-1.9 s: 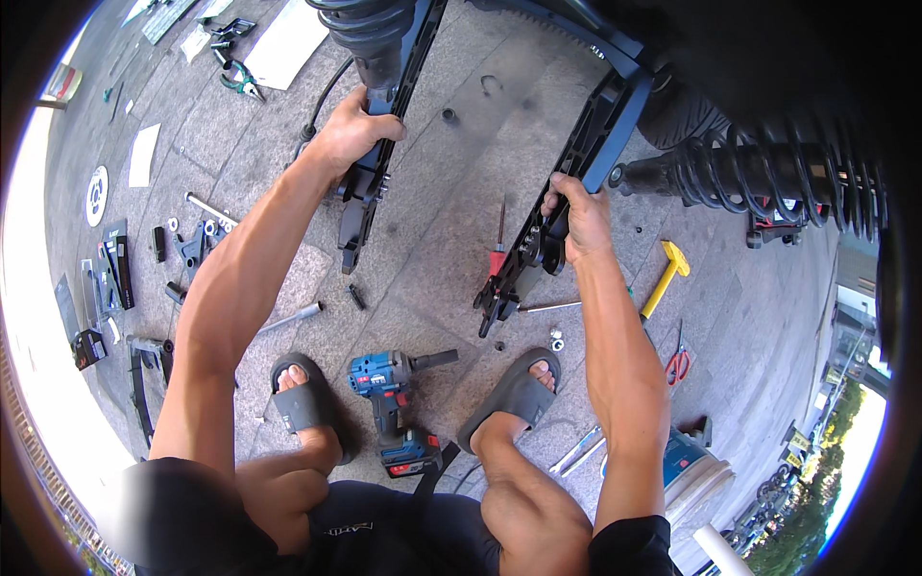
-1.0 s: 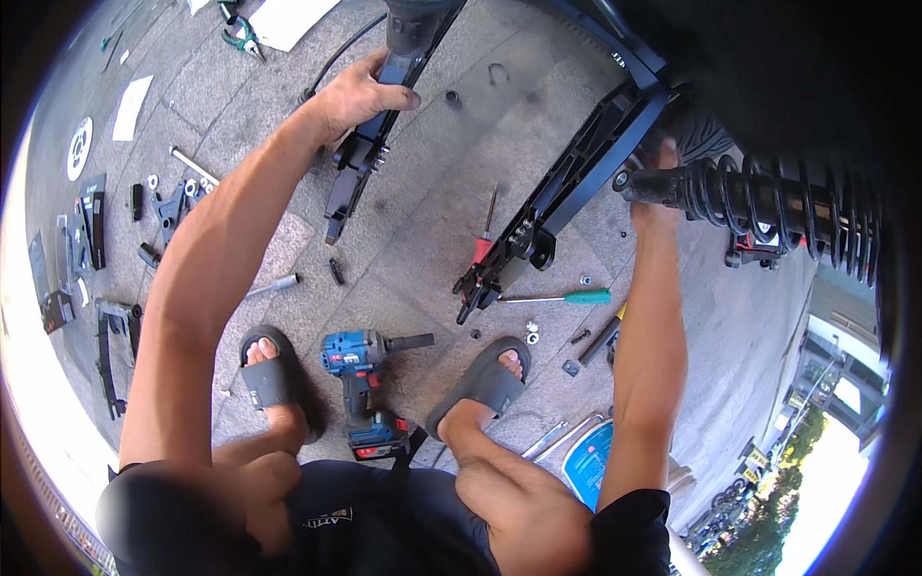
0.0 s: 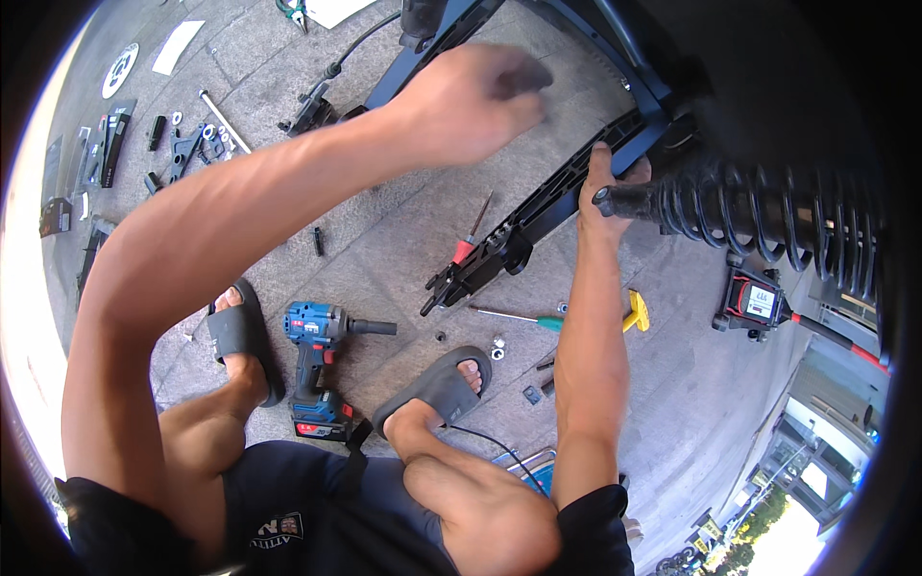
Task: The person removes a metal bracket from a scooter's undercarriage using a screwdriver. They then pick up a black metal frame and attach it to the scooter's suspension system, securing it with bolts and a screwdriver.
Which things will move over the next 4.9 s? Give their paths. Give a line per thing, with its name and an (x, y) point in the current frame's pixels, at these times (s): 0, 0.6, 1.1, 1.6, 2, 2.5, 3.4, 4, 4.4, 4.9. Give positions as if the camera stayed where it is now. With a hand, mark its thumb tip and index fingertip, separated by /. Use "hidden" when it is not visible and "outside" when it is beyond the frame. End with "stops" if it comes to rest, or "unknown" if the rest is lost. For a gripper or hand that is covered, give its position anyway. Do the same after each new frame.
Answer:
black U-shaped metal swingarm frame: (565, 194) (565, 190) (627, 149) (644, 145) (641, 146) (671, 139) (641, 168) (632, 184) (630, 184) (652, 174)
silver metal tube: (619, 32) hidden hidden (650, 30) (634, 15) outside (621, 6) (629, 14) (627, 12) (618, 2)
left hand: (528, 105)/(529, 80) (638, 3)/(649, 19) (642, 6)/(658, 16) (673, 42)/(673, 46) (655, 21)/(652, 20) (657, 30)/(641, 25) (653, 50)/(652, 47) (674, 59)/(667, 53) (679, 62)/(666, 52) (665, 47)/(637, 35)
right hand: (600, 147)/(613, 148) (600, 147)/(615, 149) (597, 149)/(620, 150) (603, 155)/(624, 145) (606, 151)/(624, 144) (612, 163)/(634, 160) (525, 217)/(557, 196) (525, 229)/(553, 202) stops

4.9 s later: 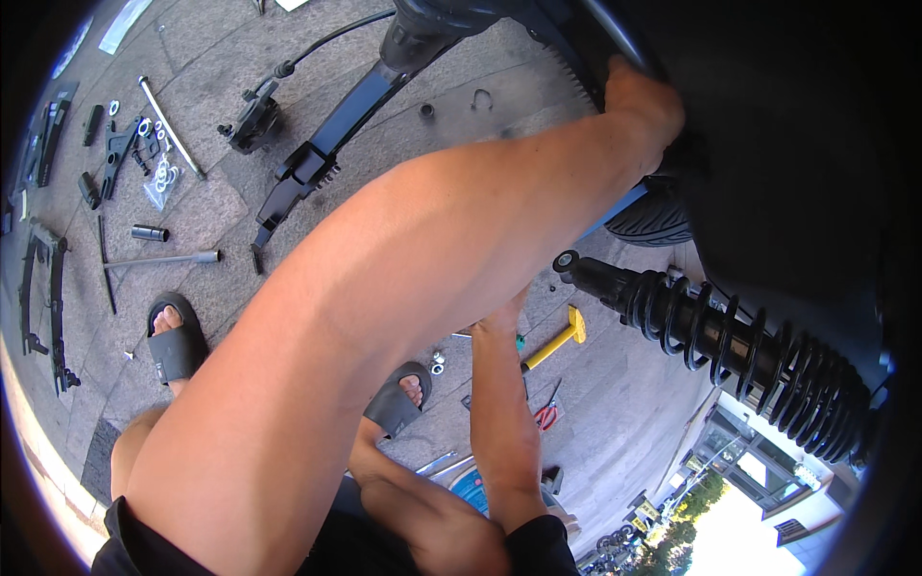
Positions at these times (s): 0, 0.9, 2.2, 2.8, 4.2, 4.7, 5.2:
black U-shaped metal swingarm frame: (612, 210) (542, 239) (530, 221) (524, 242) (482, 298) (464, 301) (469, 307)
silver metal tube: (627, 40) (600, 110) (336, 266) stops
left hand: (664, 98)/(634, 75) (605, 141)/(587, 130) (376, 121)/(353, 59) (373, 115)/(377, 73) (316, 216)/(321, 178) (293, 235)/(299, 197) (310, 231)/(310, 196)
right hand: (478, 255)/(507, 232) (469, 253)/(506, 227) (475, 242)/(501, 230) (467, 266)/(494, 239) (561, 193)/(561, 172) (521, 249)/(534, 207) (423, 349)/(444, 315)

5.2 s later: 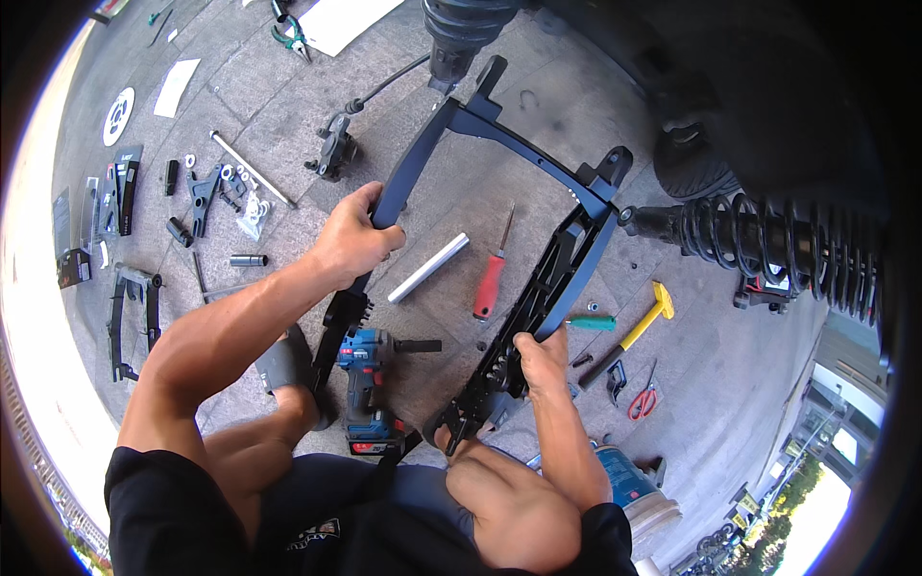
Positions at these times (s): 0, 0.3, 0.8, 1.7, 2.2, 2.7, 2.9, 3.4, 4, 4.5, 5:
black U-shaped metal swingarm frame: (555, 285) (562, 288) (568, 297) (582, 262) (591, 262) (580, 261) (578, 268) (569, 264) (601, 218) (596, 238) (611, 228)
black coil-spring shock absorber: (465, 20) (465, 20) (465, 20) (465, 20) (465, 20) (436, 39) (382, 60) (417, 14) (348, 40) (277, 76) (224, 88)
black coil-spring shock absorber: (764, 240) (764, 240) (764, 240) (764, 240) (764, 240) (764, 240) (764, 240) (764, 240) (757, 316) (745, 391) (746, 390)
left hand: (402, 234)/(397, 206) (455, 136)/(405, 122) (467, 110)/(429, 105) (391, 232)/(400, 164) (399, 216)/(403, 157) (431, 133)/(426, 96) (343, 196)/(377, 175) (631, 224)/(643, 108) (616, 382)/(677, 301) (565, 462)/(642, 356) (571, 461)/(637, 360)
right hand: (518, 333)/(534, 300) (526, 347)/(540, 314) (527, 358)/(544, 324) (556, 303)/(564, 275) (559, 307)/(566, 276) (543, 315)/(554, 280) (542, 312)/(553, 279) (536, 309)/(546, 278) (536, 318)/(558, 281) (561, 295)/(572, 269) (572, 273)/(581, 247)

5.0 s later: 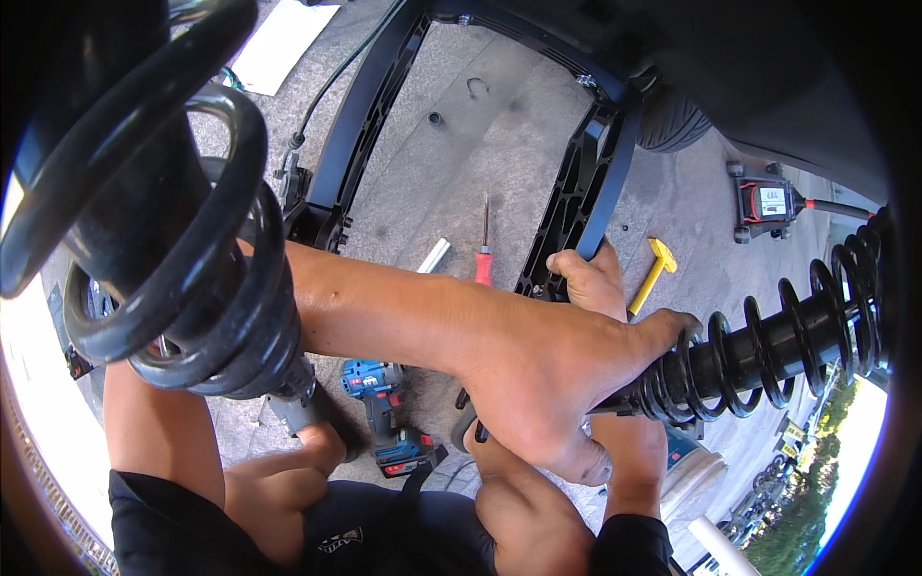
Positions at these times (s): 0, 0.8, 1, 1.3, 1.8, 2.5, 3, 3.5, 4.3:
black U-shaped metal swingarm frame: (588, 202) (585, 192) (597, 171) (540, 299) (535, 315) (588, 184) (585, 185) (586, 189) (473, 353)
black coil-spring shock absorber: (144, 187) (370, 104) (457, 73) (560, 32) (580, 30) (268, 111) (183, 141) (176, 125) (374, 95)
black coil-spring shock absorber: (764, 346) (754, 300) (761, 285) (776, 285) (787, 292) (790, 280) (762, 303) (778, 305) (795, 213)
left hand: (582, 468)/(639, 341) (599, 449)/(673, 342) (616, 419)/(673, 337) (603, 418)/(679, 327) (590, 439)/(678, 338) (574, 427)/(667, 305) (580, 430)/(663, 299) (587, 417)/(671, 286) (286, 171)/(307, 165)
right hand: (557, 258)/(562, 228) (576, 262)/(574, 235) (591, 256)/(585, 230) (605, 237)/(593, 217) (606, 234)/(589, 218) (593, 225)/(557, 214) (574, 223)/(530, 216) (554, 238)/(527, 219) (456, 417)/(457, 383)

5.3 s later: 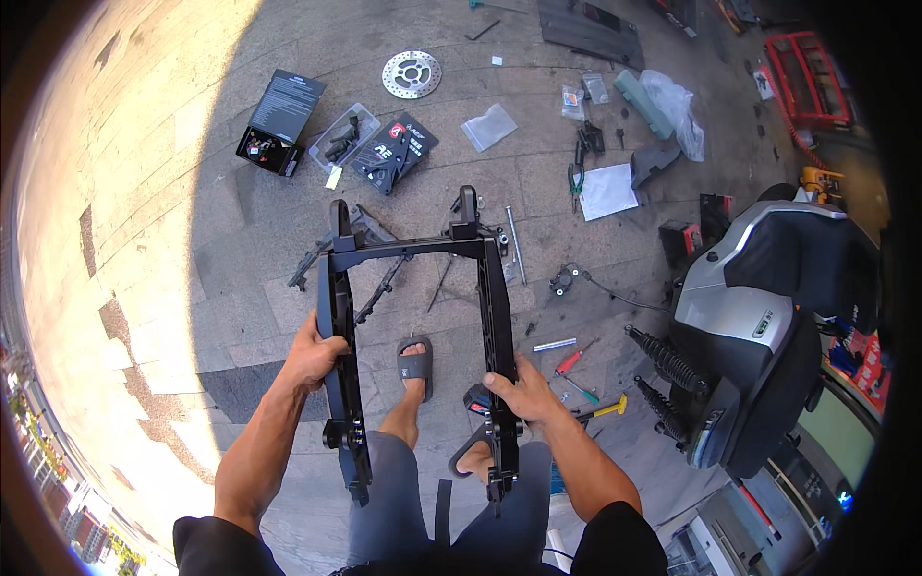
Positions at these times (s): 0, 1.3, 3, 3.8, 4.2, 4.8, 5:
black U-shaped metal swingarm frame: (496, 324) outside (621, 54) (576, 10) (532, 31) outside outside
left hand: (346, 344)/(344, 316) outside (580, 39)/(570, 41) (554, 30)/(544, 31) (551, 23)/(540, 25) (566, 17)/(554, 20) (567, 11)/(555, 15)
right hand: (488, 379)/(494, 364) (707, 34)/(670, 29) (661, 42)/(643, 54) outside (584, 16)/(598, 26) (506, 76)/(508, 81) (472, 11)/(477, 14)

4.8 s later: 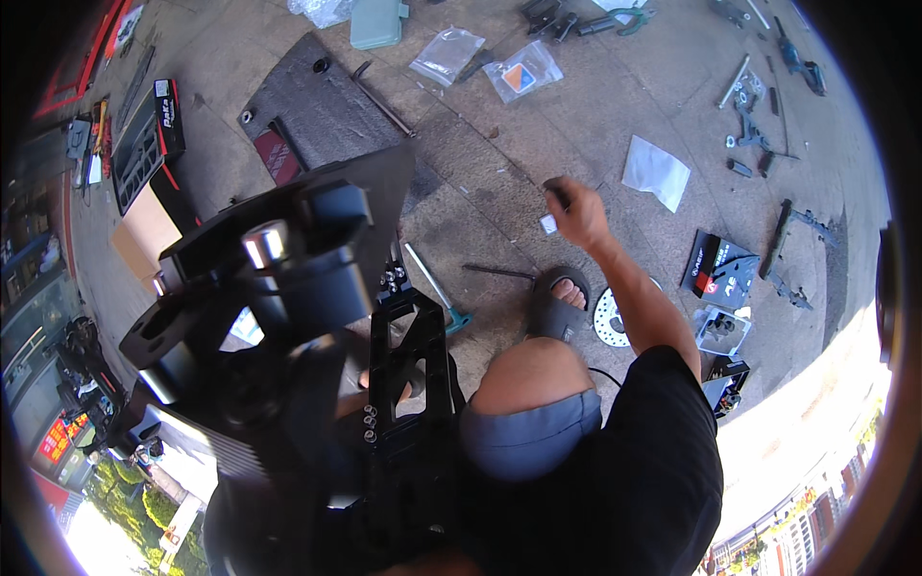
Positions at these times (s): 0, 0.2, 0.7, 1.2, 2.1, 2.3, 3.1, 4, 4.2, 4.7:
black U-shaped metal swingarm frame: (288, 266) (245, 273) (447, 221) (538, 150) (548, 112) (550, 114) (555, 134) (567, 130) (564, 130) (571, 141)
teal T-handle hex driver: (441, 295) (441, 295) (441, 278) (442, 244) (421, 219) (423, 226) (430, 263) (422, 242) (412, 247) (430, 238)
left hand: (359, 200)/(378, 208) (344, 208)/(363, 215) (382, 210)/(392, 212) (406, 197)/(413, 208) (409, 193)/(420, 203) (410, 194)/(421, 203) (403, 206)/(412, 209) (394, 191)/(407, 195) stops
right hand: (550, 197)/(548, 189) (461, 309)/(456, 300) (502, 278)/(484, 263) (506, 254)/(500, 226) (479, 223)/(469, 199) (475, 244)/(472, 185) (504, 287)/(472, 259) (494, 257)/(481, 223) (489, 259)/(461, 229) (496, 249)/(489, 221)

